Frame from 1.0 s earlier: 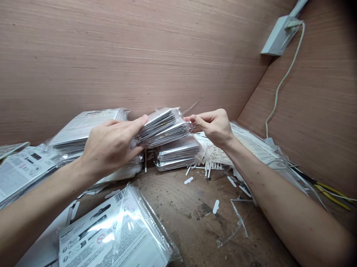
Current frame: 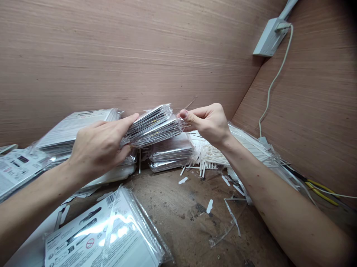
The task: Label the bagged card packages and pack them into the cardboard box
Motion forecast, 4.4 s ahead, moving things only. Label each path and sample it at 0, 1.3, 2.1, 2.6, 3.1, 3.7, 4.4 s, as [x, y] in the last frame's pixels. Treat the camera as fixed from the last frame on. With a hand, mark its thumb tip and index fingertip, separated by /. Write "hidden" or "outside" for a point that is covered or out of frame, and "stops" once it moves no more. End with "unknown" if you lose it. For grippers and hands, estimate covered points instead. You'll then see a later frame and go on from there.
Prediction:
clear bag of stacked cards: [148, 121] [148, 120] [148, 121] [149, 120] [149, 120] [158, 124] [133, 88]
left hand: [131, 139]/[139, 115] [127, 142]/[137, 117] [127, 139]/[136, 116] [131, 138]/[138, 116] [131, 138]/[138, 117] [137, 138]/[145, 119] [48, 69]/[124, 94]
right hand: [178, 113]/[177, 120] [173, 114]/[179, 130] [176, 111]/[177, 122] [179, 108]/[179, 118] [179, 108]/[178, 117] [172, 117]/[171, 117] [236, 57]/[213, 20]

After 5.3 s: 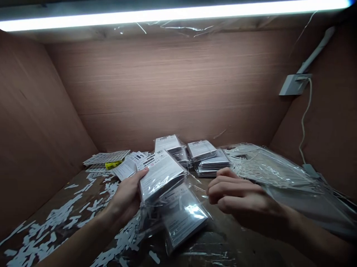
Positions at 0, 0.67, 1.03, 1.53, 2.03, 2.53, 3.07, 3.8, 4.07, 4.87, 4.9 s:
clear bag of stacked cards: [162, 175] [168, 174] [162, 172] [163, 174] [171, 172] [170, 178] [178, 186] [181, 187] [182, 191] [79, 123] [69, 121]
single bagged printed card: hidden hidden hidden hidden hidden hidden hidden hidden hidden [209, 216] [198, 213]
left hand: [151, 171]/[156, 171] [152, 173]/[160, 169] [149, 182]/[155, 175] [158, 191]/[153, 180] unknown
right hand: [222, 200]/[220, 219] [206, 183]/[205, 190] [205, 182]/[194, 175] [213, 186]/[206, 171] [219, 189]/[211, 180] [220, 188]/[209, 171] [222, 193]/[211, 177] [228, 183]/[214, 181] [215, 180]/[212, 179] [229, 197]/[234, 199] [217, 195]/[219, 196]

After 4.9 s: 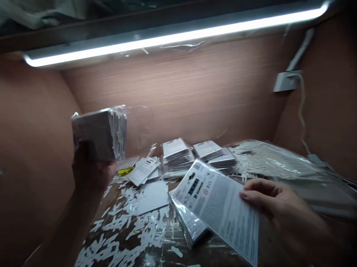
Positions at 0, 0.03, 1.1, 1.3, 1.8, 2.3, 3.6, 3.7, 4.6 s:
clear bag of stacked cards: [99, 135] [91, 134] [146, 161] [176, 182] [194, 201] [189, 197] [196, 185] [197, 185] [197, 188]
single bagged printed card: [220, 208] [210, 206] [150, 170] [144, 167] stops
left hand: [83, 138]/[91, 133] [73, 136]/[81, 130] [137, 156]/[142, 154] [168, 172]/[171, 171] [174, 210]/[170, 195] [192, 259]/[188, 249] [187, 204]/[192, 205] [186, 201]/[191, 204] [186, 192]/[182, 193]
right hand: [236, 187]/[241, 189] [225, 186]/[228, 188] [197, 165]/[183, 151] [226, 205]/[209, 206] [237, 227]/[231, 233] [229, 229]/[220, 226] [218, 197]/[213, 200] [217, 195]/[214, 200] [217, 188]/[217, 193]

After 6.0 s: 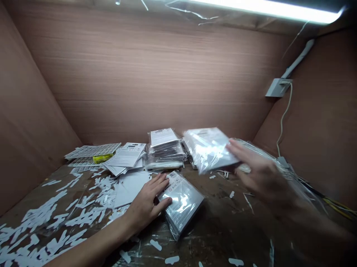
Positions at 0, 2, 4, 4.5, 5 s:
clear bag of stacked cards: [210, 149] [200, 138] stops
clear bag of stacked cards: [181, 202] [181, 200] [197, 133] stops
empty clear plastic bag: hidden hidden hidden [278, 186] [322, 129]
right hand: [227, 164]/[222, 142] [197, 182]/[194, 184] [233, 131]/[229, 131] [268, 191]/[259, 187] outside/[337, 116]

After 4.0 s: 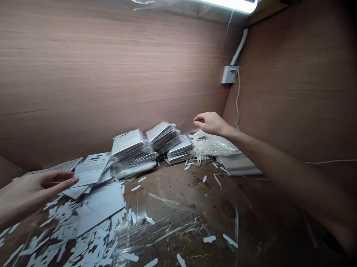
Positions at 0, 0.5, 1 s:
empty clear plastic bag: hidden [239, 164] [252, 111]
right hand: [195, 123]/[193, 123] [233, 170]/[227, 168] [279, 91]/[259, 98]

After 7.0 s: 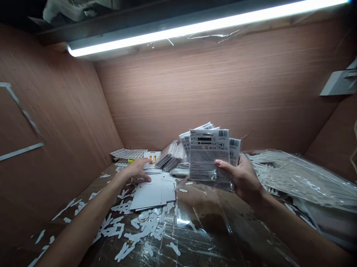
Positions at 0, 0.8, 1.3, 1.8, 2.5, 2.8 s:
bunch of bagged printed cards: [211, 154] [206, 159] [206, 160] [204, 163] [185, 177] [187, 177]
white cards with yellow print: [151, 159] [149, 158] [149, 157] [134, 154] hidden hidden
right hand: [215, 159]/[215, 153] [210, 162]/[211, 157] [210, 163]/[211, 158] [207, 166]/[208, 161] [196, 185]/[198, 174] [199, 193]/[210, 160]

